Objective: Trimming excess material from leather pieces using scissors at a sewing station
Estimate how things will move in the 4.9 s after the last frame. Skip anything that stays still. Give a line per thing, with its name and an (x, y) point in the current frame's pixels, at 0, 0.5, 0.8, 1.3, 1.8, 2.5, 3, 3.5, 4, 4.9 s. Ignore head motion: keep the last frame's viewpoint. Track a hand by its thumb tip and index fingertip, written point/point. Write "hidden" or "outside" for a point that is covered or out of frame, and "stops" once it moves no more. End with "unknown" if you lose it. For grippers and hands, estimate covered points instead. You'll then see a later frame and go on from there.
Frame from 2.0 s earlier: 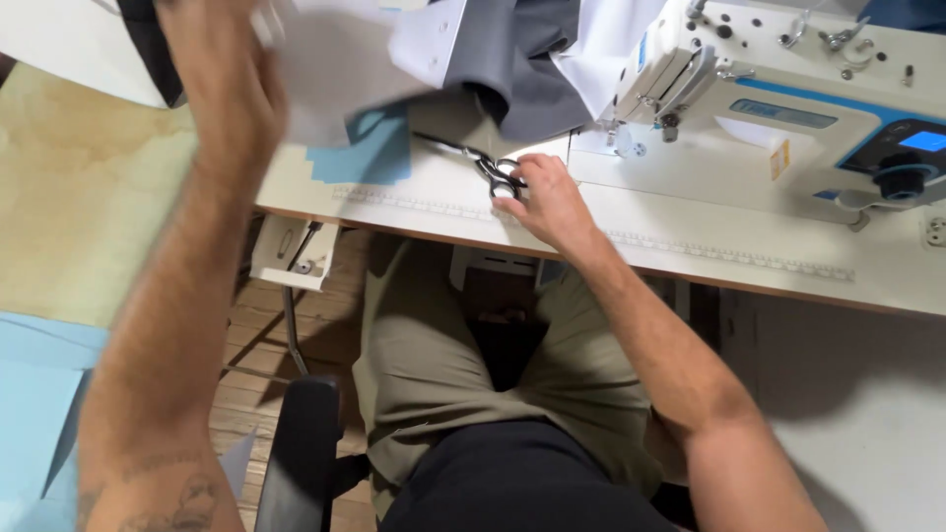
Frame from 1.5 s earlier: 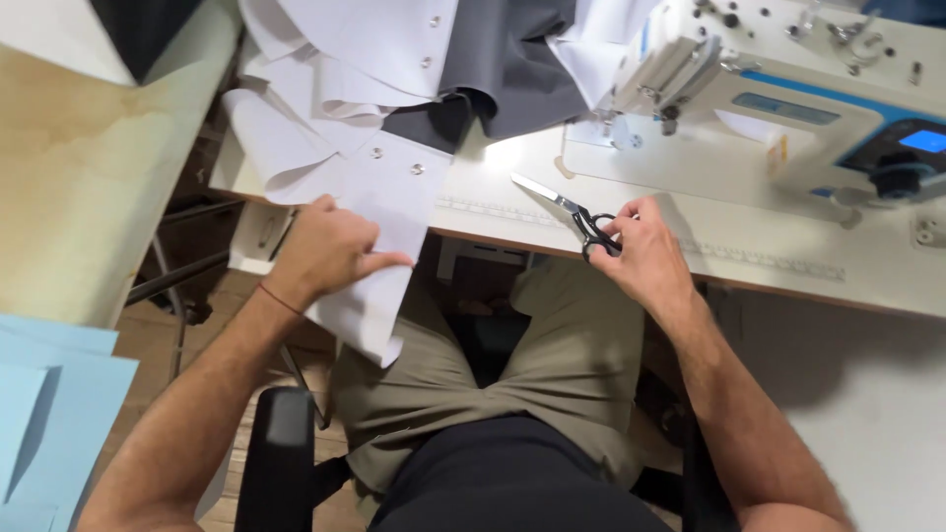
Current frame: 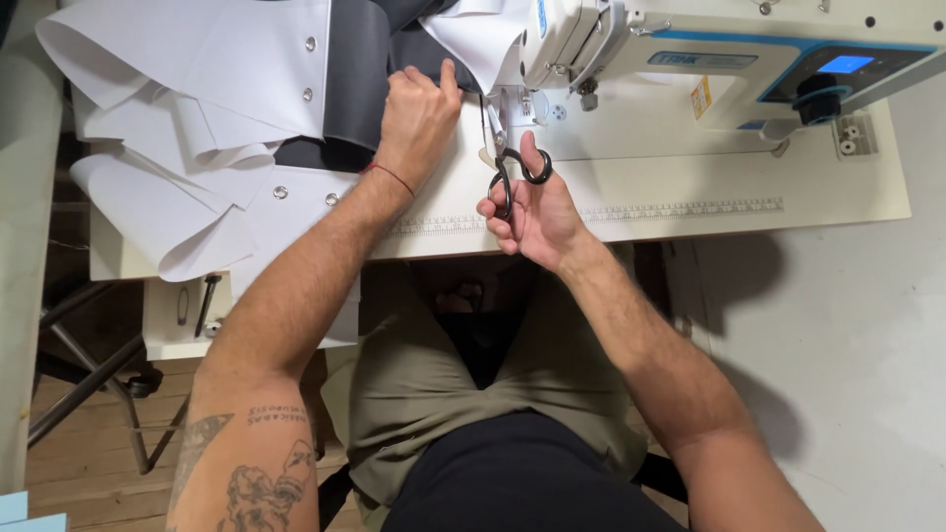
black-handled scissors: (503, 152) (497, 162) (549, 210) (642, 266) (490, 160) (471, 217) (536, 245) (544, 269) (522, 271) (513, 248)
black and white leather strip with eyelets: (429, 53) (426, 53) (411, 9) (324, 130) (341, 216) (328, 230) (309, 203) (322, 186) (321, 183) (315, 181)
left hand: (457, 93)/(444, 59) (456, 87)/(446, 61) outside (365, 250)/(389, 232) (358, 321)/(319, 317) (336, 295)/(338, 318) (428, 231)/(426, 199) (436, 212)/(439, 215) (454, 208)/(421, 225) (466, 197)/(457, 202)
right hand: (530, 133)/(499, 199) (507, 148)/(500, 200) (552, 206)/(551, 262) (643, 347)/(640, 338) (486, 232)/(508, 220) (464, 268)/(459, 259) (544, 293)/(550, 297) (552, 320)/(591, 309) (528, 325)/(577, 310) (517, 303)/(566, 295)

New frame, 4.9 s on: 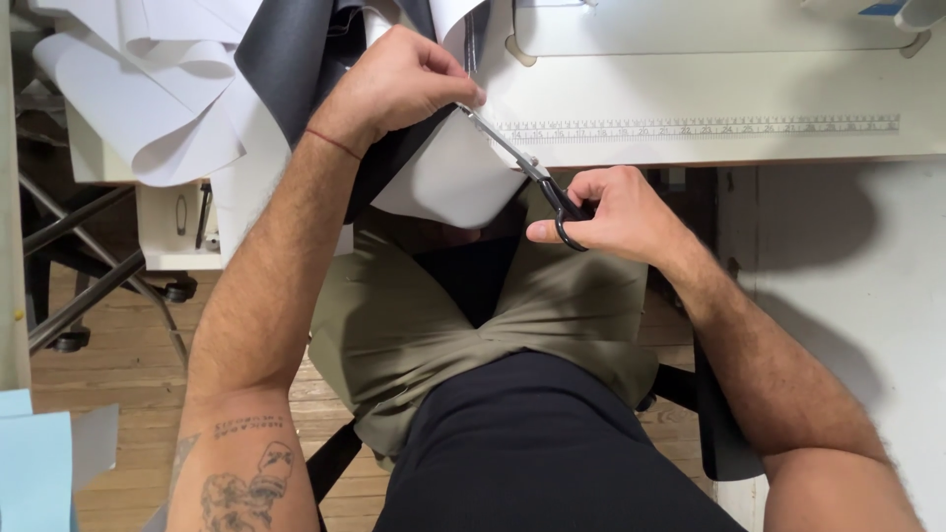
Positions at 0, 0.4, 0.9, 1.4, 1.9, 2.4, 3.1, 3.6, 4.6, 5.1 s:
black-handled scissors: (532, 168) (530, 167) (544, 179) (537, 167) (648, 174) (831, 308) (829, 250) (768, 292) (705, 503) outside
black and white leather strip with eyelets: (296, 74) (296, 78) (310, 101) (345, 138) (323, 181) (555, 304) (523, 341) (497, 381) outside outside
left hand: (479, 101)/(467, 108) (483, 104)/(464, 110) (451, 91)/(444, 99) (359, 156)/(247, 125) (29, 193)/(89, 107) (281, 207)/(467, 253) (493, 390)/(474, 360) (501, 449)/(486, 371) outside outside
right hand: (532, 235)/(591, 228) (531, 229)/(590, 224) (545, 235)/(595, 232) (510, 242)/(534, 233) (558, 293)/(526, 164) (690, 346)/(714, 315) (641, 316)/(704, 254) (587, 319)/(665, 278) (621, 518)/(631, 467) outside

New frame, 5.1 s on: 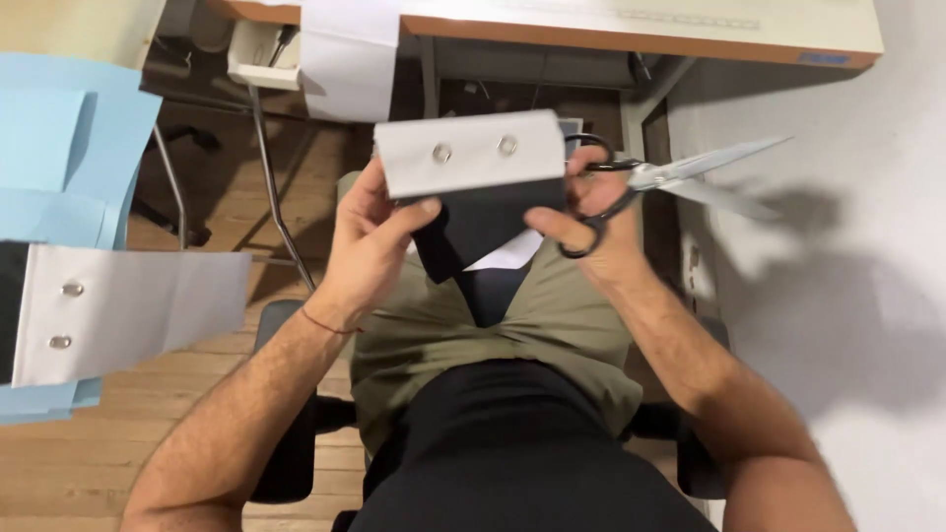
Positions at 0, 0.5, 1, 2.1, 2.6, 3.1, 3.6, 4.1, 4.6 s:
black-handled scissors: (647, 177) (641, 176) (610, 213) (508, 167) outside (717, 166) (660, 172) (503, 214) (455, 278)
black and white leather strip with eyelets: (480, 214) (441, 207) (409, 247) (432, 141) (581, 52) (625, 233) (520, 228) (487, 216) (499, 206)
left hand: (439, 205)/(419, 156) (420, 256)/(404, 252) (295, 266)/(285, 227) unknown
right hand: (528, 216)/(574, 170) (528, 220)/(557, 177) (530, 214)/(555, 202) (460, 234)/(465, 195) (681, 60)/(704, 46) (708, 203)/(736, 181) (638, 205)/(673, 193) (496, 258)/(512, 252) (469, 306)/(499, 303)

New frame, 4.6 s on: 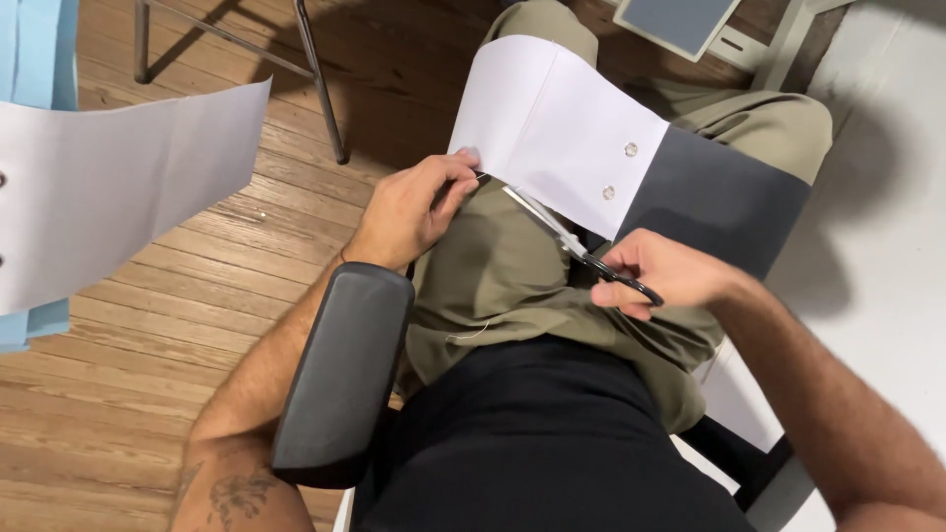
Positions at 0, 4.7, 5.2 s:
black-handled scissors: (573, 247) outside outside
black and white leather strip with eyelets: (712, 204) outside outside
black and white leather strip with eyelets: (67, 199) outside outside
right hand: (584, 300)/(623, 308) outside (52, 135)/outside

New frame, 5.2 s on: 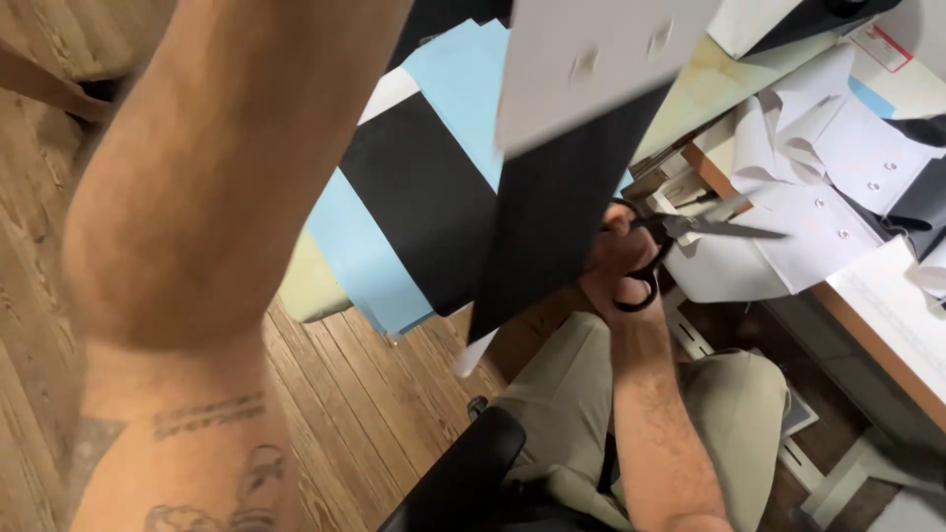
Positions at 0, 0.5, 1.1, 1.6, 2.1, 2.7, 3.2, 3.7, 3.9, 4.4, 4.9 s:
black-handled scissors: (673, 226) (706, 163) (534, 168) (376, 184) (359, 178) (406, 129) (672, 275) (593, 328) (578, 362) stops
black and white leather strip with eyelets: (559, 207) (570, 173) (576, 226) stops
black and white leather strip with eyelets: (421, 199) (421, 199) (421, 199) (421, 199) (421, 199) (421, 199) (421, 199) (433, 241) (435, 244) stops
right hand: (619, 293)/(624, 244) (643, 185)/(680, 173) (519, 193)/(540, 233) (365, 194)/(421, 228) (347, 182)/(400, 219) (421, 149)/(451, 207) (673, 318)/(598, 301) (568, 359)/(578, 376) (565, 387)/(574, 431) (562, 401)/(594, 431) (559, 411)/(588, 416)

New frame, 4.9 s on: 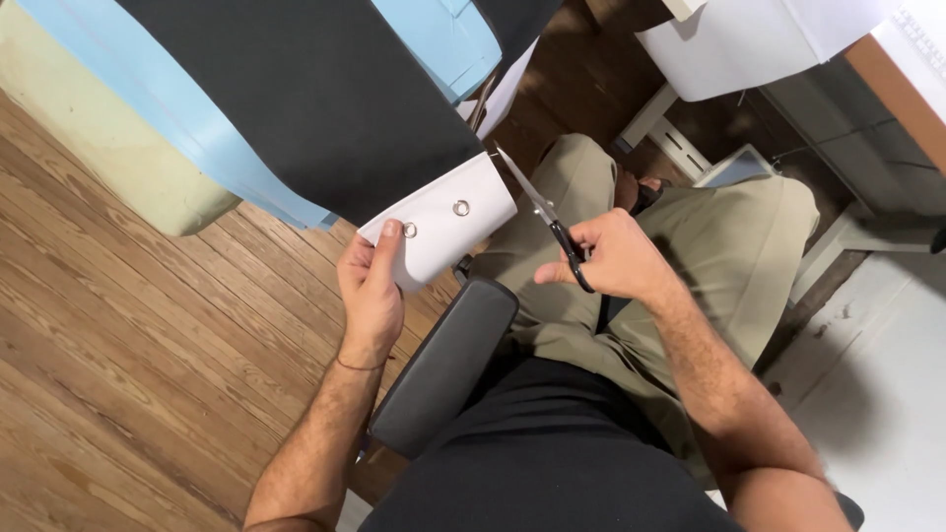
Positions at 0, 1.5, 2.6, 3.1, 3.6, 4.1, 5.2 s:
black-handled scissors: (548, 216) (512, 196) (583, 181) (636, 151) (707, 108) (693, 111) (681, 118)
black and white leather strip with eyelets: (310, 96) (280, 66) (278, 55) (285, 56) (325, 65) (307, 94) (317, 68)
left hand: (389, 217)/(398, 215) (386, 222)/(394, 214) (357, 206)/(368, 209) (344, 163)/(365, 151) (506, 242)/(494, 258) (474, 259)/(471, 259) (479, 246)/(465, 253)
right hand: (535, 276)/(569, 274) (495, 253)/(546, 241) (508, 249)/(496, 200) (546, 205)/(548, 163) (590, 151)/(601, 146) (586, 150)/(593, 132) (579, 150)/(584, 128)

